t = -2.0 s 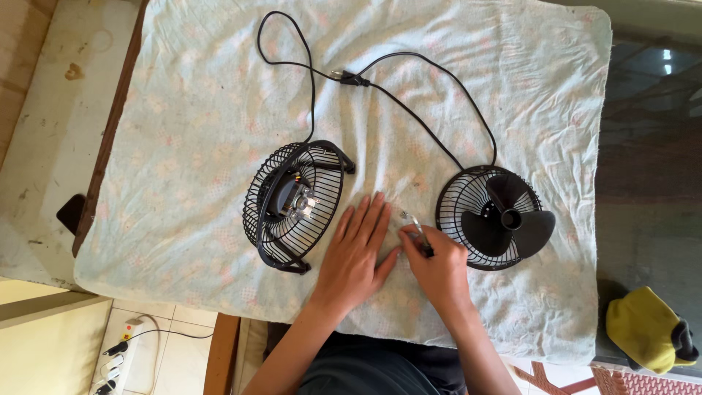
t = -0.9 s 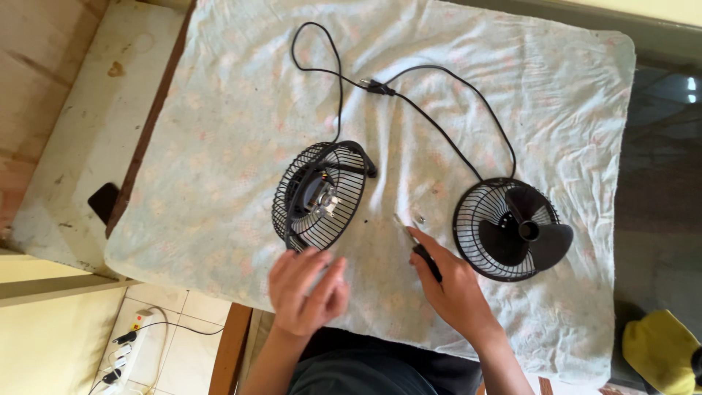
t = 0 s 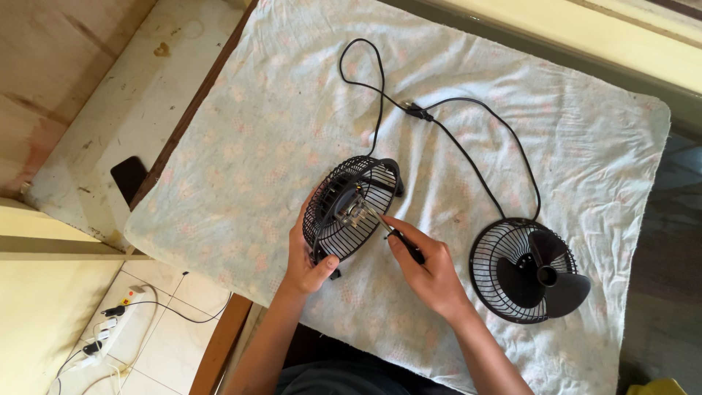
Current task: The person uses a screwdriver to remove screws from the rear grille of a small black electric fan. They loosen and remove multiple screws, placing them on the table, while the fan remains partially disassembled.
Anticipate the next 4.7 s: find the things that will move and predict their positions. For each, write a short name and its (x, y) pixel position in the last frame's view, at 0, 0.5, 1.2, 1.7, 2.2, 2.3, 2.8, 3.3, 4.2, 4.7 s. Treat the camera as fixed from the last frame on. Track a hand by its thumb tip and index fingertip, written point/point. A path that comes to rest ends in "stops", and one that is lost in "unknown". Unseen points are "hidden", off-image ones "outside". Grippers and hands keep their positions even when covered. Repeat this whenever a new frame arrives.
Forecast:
right hand: (392, 242)/(384, 219) (391, 243)/(382, 222) (392, 243)/(384, 223) (394, 243)/(387, 222) (391, 245)/(386, 220) (391, 245)/(386, 215) (405, 244)/(394, 207) (411, 224)/(387, 229) (404, 251)/(394, 222) (415, 219)/(386, 221)

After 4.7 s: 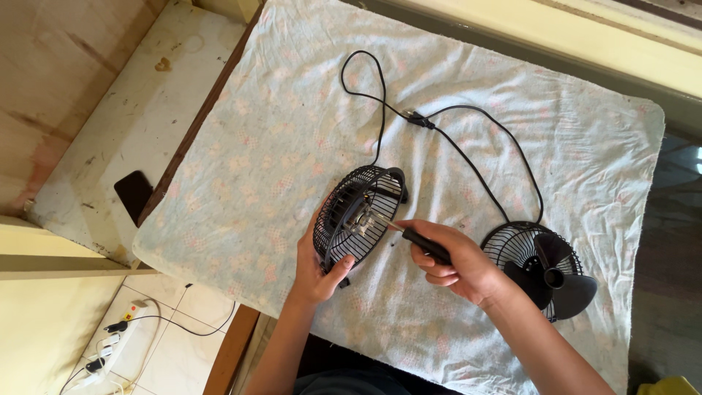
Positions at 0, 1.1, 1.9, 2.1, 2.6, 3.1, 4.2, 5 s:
right hand: (420, 225)/(390, 227) (414, 233)/(396, 223) (406, 244)/(403, 229) (409, 246)/(405, 229) (431, 218)/(399, 229) (409, 247)/(404, 231) (413, 238)/(402, 231) (416, 239)/(400, 222)

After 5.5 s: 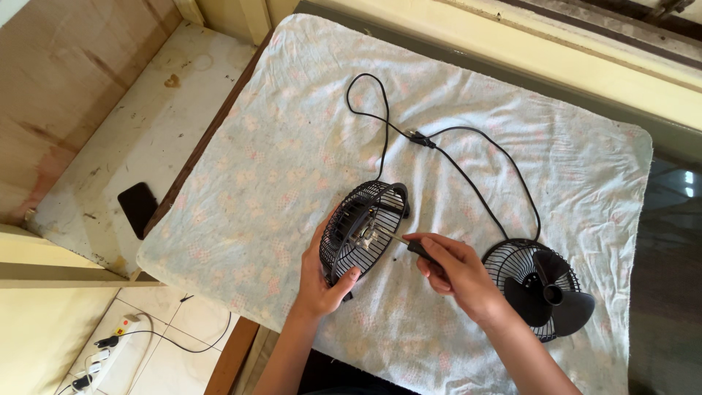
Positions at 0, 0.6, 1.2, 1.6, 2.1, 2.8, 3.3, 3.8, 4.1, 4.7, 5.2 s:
right hand: (427, 241)/(404, 237) (408, 259)/(411, 232) (422, 244)/(400, 240) (413, 257)/(405, 240) (409, 251)/(405, 229) (409, 255)/(401, 243) (410, 263)/(397, 243) (418, 249)/(400, 248) (406, 258)/(404, 244) (426, 246)/(403, 238) (410, 251)/(398, 240)

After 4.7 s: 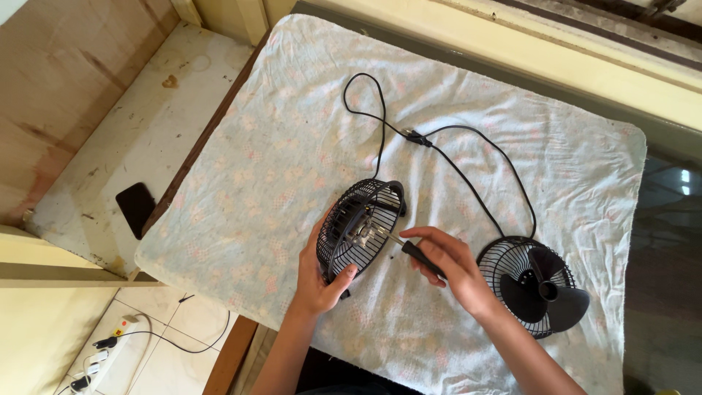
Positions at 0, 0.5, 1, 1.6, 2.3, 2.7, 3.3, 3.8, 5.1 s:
right hand: (425, 243)/(402, 236) (408, 249)/(397, 238) (406, 259)/(401, 235) (414, 249)/(398, 242) (423, 242)/(403, 235) (421, 245)/(405, 240) (410, 259)/(410, 240) (423, 244)/(402, 242) (418, 245)/(397, 258)

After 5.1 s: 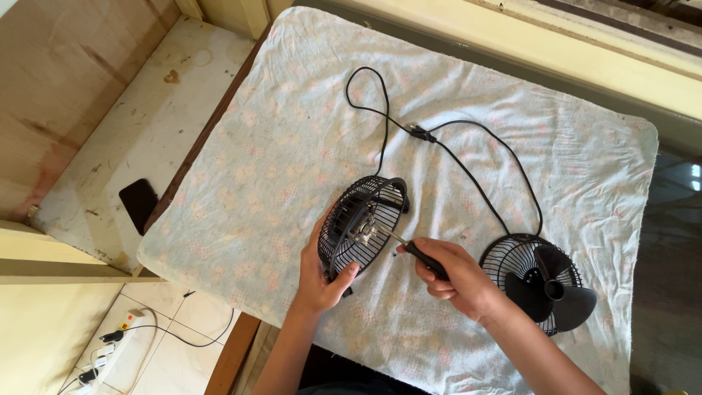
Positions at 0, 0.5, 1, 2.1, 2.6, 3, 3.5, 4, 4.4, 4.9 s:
right hand: (421, 242)/(400, 254) (410, 254)/(409, 233) (434, 233)/(406, 245) (430, 237)/(407, 246) (413, 257)/(420, 242) (436, 236)/(410, 246) (415, 255)/(412, 238) (437, 229)/(404, 235) (409, 256)/(393, 252) (405, 263)/(406, 239)

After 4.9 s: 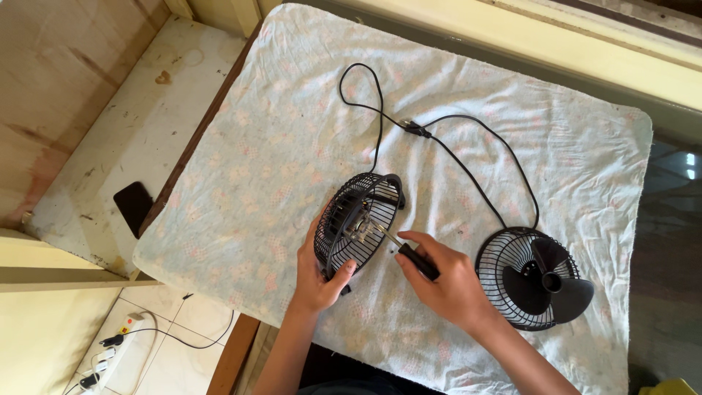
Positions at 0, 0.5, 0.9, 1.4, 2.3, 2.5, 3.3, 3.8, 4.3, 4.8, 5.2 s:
black-handled screwdriver: (406, 250) (415, 242) (414, 243) (415, 244) (410, 246) (410, 245) (405, 223) (397, 220) (408, 223) (463, 281) (480, 300)
small metal screw: hidden hidden hidden hidden hidden hidden hidden hidden (388, 227) (426, 271) (446, 269)
left hand: (354, 260)/(333, 205) (355, 260)/(334, 205) (356, 260)/(333, 205) (355, 260)/(334, 205) (355, 259)/(335, 205) (355, 259)/(334, 205) (357, 259)/(335, 204) (356, 260)/(334, 205) (355, 260)/(334, 205) (346, 270)/(316, 237) (400, 309)/(407, 299)
right hand: (401, 261)/(403, 237) (413, 243)/(412, 223) (408, 253)/(410, 228) (410, 247)/(415, 246) (401, 251)/(417, 239) (403, 249)/(410, 245) (383, 230)/(382, 221) (375, 228)/(375, 223) (383, 230)/(386, 226) (437, 280)/(440, 275) (459, 294)/(464, 290)

